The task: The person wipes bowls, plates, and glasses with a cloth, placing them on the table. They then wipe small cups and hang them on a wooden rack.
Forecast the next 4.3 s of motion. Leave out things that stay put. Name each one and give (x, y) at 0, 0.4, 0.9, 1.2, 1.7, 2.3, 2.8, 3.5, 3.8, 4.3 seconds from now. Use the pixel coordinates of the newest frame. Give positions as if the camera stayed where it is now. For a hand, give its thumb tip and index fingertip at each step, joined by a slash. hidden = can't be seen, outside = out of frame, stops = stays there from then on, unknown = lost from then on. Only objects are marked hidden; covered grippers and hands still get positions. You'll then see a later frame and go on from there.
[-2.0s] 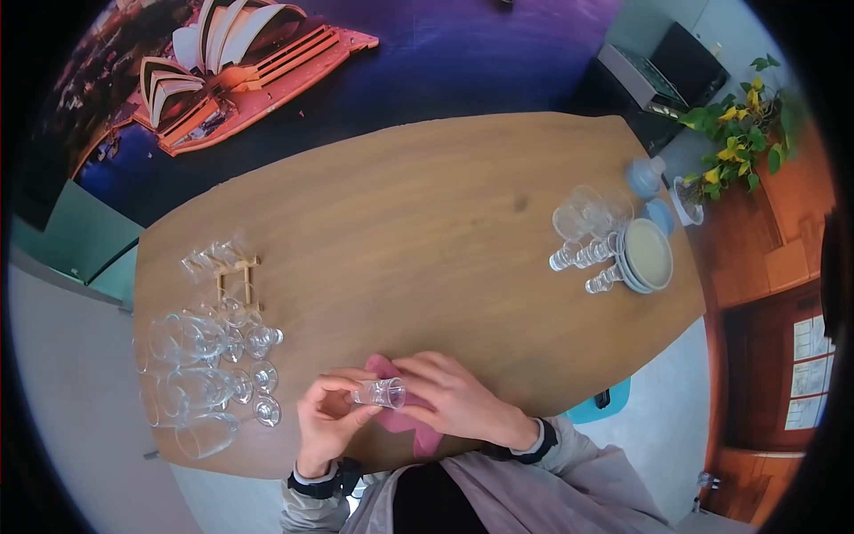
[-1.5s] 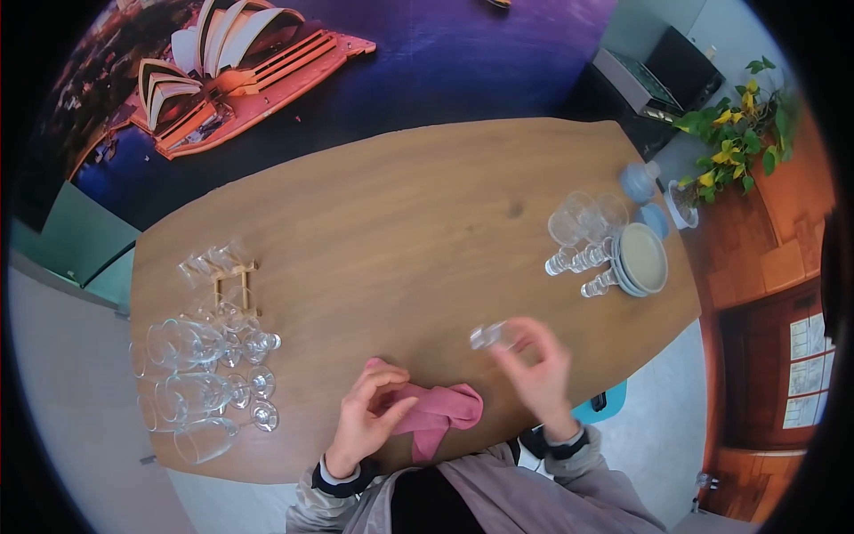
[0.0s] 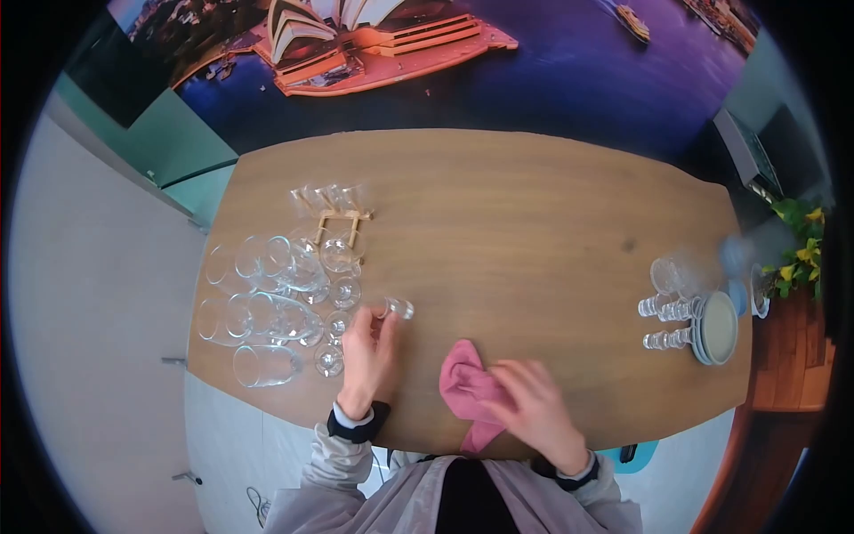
pink cloth: (472, 390) (487, 389) (487, 397) (488, 388) (490, 361) (503, 375) (498, 352) (503, 372) stops
clear shot glass: (398, 308) (442, 332) (487, 368) (495, 361) (475, 368) (482, 372) stops
left hand: (393, 317)/(387, 317) (432, 342)/(430, 340) (490, 385)/(491, 374) (496, 379)/(491, 348) (484, 376)/(488, 348) (481, 371)/(489, 376) (483, 376)/(483, 345) (475, 373)/(482, 352) (476, 389)/(486, 368) (478, 379)/(486, 356)
right hand: (492, 396)/(501, 374) (492, 363)/(494, 357) (510, 335)/(480, 348) (518, 344)/(488, 352) (504, 351)/(503, 351) (498, 381)/(503, 362) (490, 379)/(492, 364) (495, 378)/(502, 369) (491, 387)/(502, 371) (495, 378)/(504, 364)

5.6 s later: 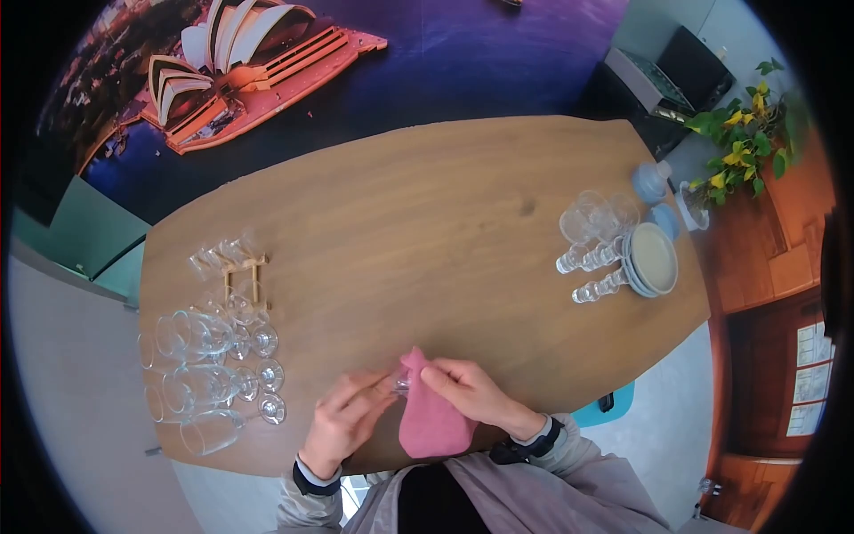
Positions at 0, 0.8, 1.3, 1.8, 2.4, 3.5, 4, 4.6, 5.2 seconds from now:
pink cloth: (431, 414) (437, 392) (437, 392) (437, 392) (427, 395) (433, 385) (432, 355) (425, 371) (427, 349)
clear shot glass: (403, 383) (477, 353) (563, 300) stops
clear champagne flute: (227, 426) (227, 426) (227, 426) (227, 426) (232, 426) (325, 387) (351, 381) (400, 303) (437, 286)
left hand: (389, 402)/(390, 384) (416, 401)/(412, 380) (389, 395)/(390, 385) (328, 418)/(327, 414) (262, 413)/(261, 410) (390, 380)/(405, 381) (393, 372)/(397, 368) (387, 378)/(386, 365) (412, 391)/(400, 370)
right hand: (422, 376)/(415, 378) (482, 365)/(492, 335) (564, 305)/(580, 291) (577, 313)/(592, 300) (412, 397)/(413, 371) (453, 328)/(405, 365) (449, 329)/(414, 338) (417, 353)/(407, 337) (425, 350)/(419, 321)

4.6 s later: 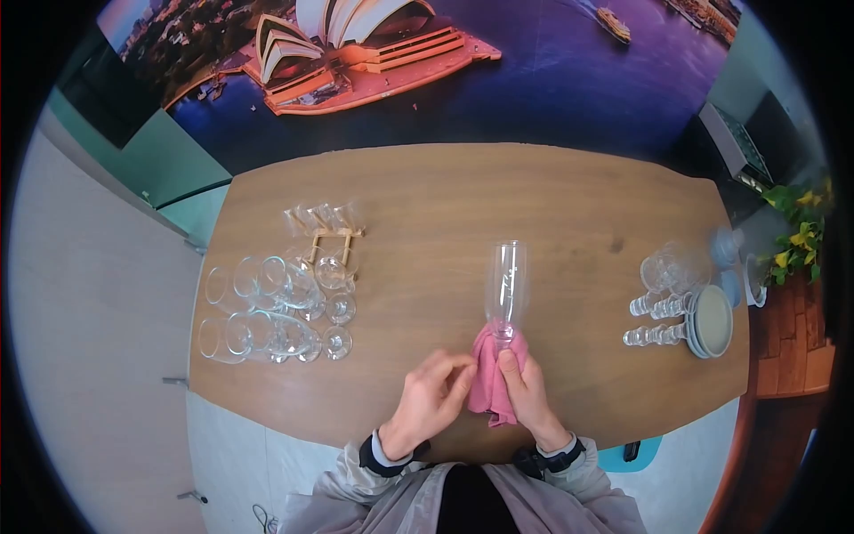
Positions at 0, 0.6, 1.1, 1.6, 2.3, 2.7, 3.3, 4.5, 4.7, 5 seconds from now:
pink cloth: (496, 374) (505, 354) (536, 369) (572, 301) (545, 315) (528, 339) (547, 344) (529, 419) (532, 404) (478, 402)
clear champagne flute: (506, 304) (546, 297) (551, 334) (543, 334) (531, 357) (504, 372) (476, 357) (478, 371) (488, 349) (445, 344)
left hand: (471, 371)/(472, 359) (489, 389)/(485, 367) (487, 412)/(501, 407) (488, 404)/(499, 404) (476, 416)/(490, 405) (477, 397)/(480, 390) (437, 376)/(440, 361) (447, 368)/(454, 346) (448, 355)/(440, 327) (462, 336)/(450, 319)
right hand: (502, 354)/(493, 338) (511, 353)/(508, 326) (578, 325)/(536, 313) (582, 304)/(577, 278) (575, 287)/(553, 287) (523, 359)/(541, 327) (574, 344)/(556, 316) (526, 400)/(511, 382) (518, 395)/(512, 384) (467, 412)/(469, 396)

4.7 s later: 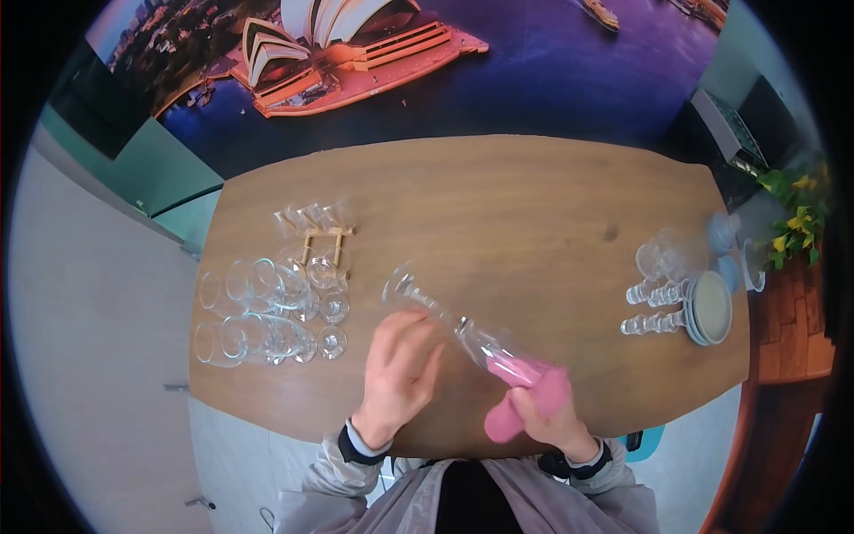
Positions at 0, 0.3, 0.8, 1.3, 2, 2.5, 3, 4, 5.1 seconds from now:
pink cloth: (528, 398) (474, 397) (485, 396) (489, 384) (490, 390) (496, 395) (494, 405) (507, 397) (512, 359)
clear champagne flute: (479, 343) (436, 338) (440, 323) (445, 323) (450, 330) (449, 332) (436, 348) (447, 358) (433, 341)
left hand: (439, 351)/(430, 322) (453, 331)/(441, 314) (457, 336)/(444, 300) (461, 340)/(448, 298) (463, 347)/(458, 310) (457, 355)/(460, 319) (448, 355)/(455, 326) (458, 371)/(465, 362) (460, 372)/(441, 336)
right hand: (513, 389)/(507, 378) (463, 408)/(464, 392) (463, 389)/(463, 357) (470, 382)/(468, 356) (468, 391)/(468, 370) (474, 394)/(473, 371) (483, 394)/(475, 375) (504, 383)/(487, 364) (513, 394)/(519, 345)

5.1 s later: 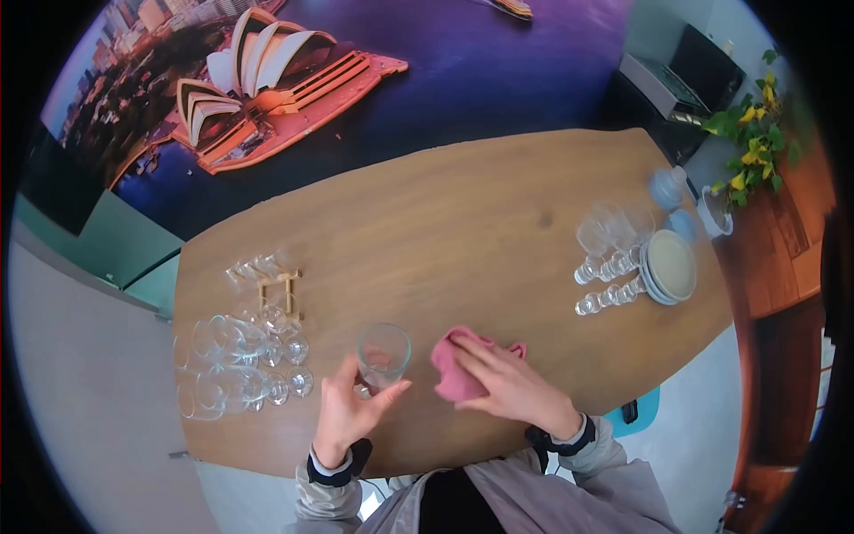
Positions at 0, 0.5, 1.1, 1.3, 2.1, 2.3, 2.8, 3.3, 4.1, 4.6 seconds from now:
pink cloth: (467, 364) (471, 370) (471, 370) (471, 370) (471, 370) (459, 368) (477, 338) (462, 295) (443, 342) (422, 396)
clear champagne flute: (379, 363) (455, 356) (572, 208) (571, 211) (566, 202) stops
clear champagne flute: (250, 387) (250, 387) (250, 387) (250, 387) (257, 381) (277, 410) (377, 329) (434, 348) (430, 322) (369, 374)
left hand: (406, 387)/(382, 357) (440, 375)/(419, 329) (423, 394)/(423, 358) (409, 398)/(406, 369) (287, 382)/(290, 377) (300, 403)/(305, 400) (390, 378)/(392, 379) (434, 389)/(431, 394) (420, 373)/(418, 375) (357, 383)/(347, 328)
right hand: (466, 398)/(459, 351) (433, 382)/(451, 311) (568, 208)/(589, 182) (564, 205)/(583, 178) (490, 348)/(499, 328) (456, 371)/(465, 340) (466, 334)/(468, 342) (448, 291)/(440, 290) (436, 348)/(426, 345) (411, 410)/(407, 405)

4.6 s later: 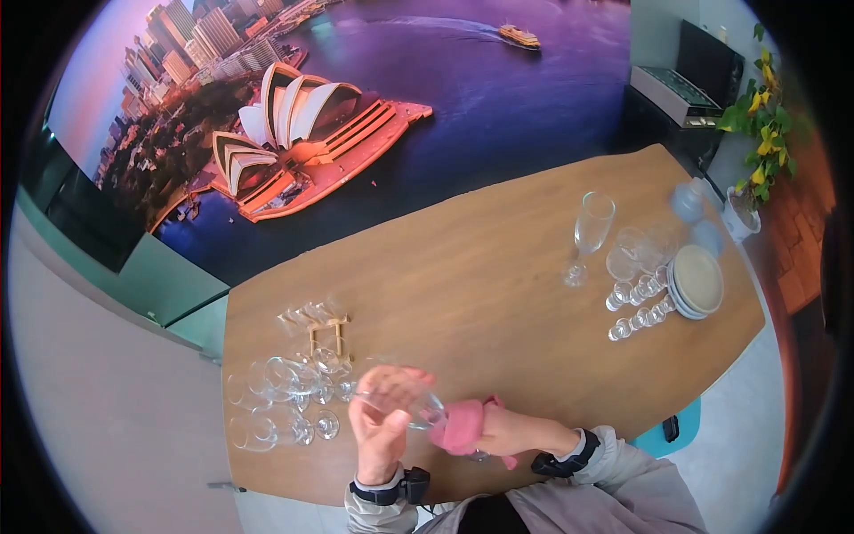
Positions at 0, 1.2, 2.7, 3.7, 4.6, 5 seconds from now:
pink cloth: (466, 427) (505, 410) (507, 409) (503, 430) stops
clear champagne flute: (416, 406) (437, 411) (440, 394) (430, 400) stops
left hand: (406, 412)/(396, 366) (464, 427)/(459, 390) (449, 400)/(451, 380) (445, 404)/(449, 384) (448, 413)/(450, 381) (441, 401)/(445, 378)
right hand: (455, 438)/(451, 434) (479, 441)/(474, 431) (467, 434)/(459, 413) (476, 437)/(465, 423) (470, 440)/(460, 411) (467, 436)/(459, 408)

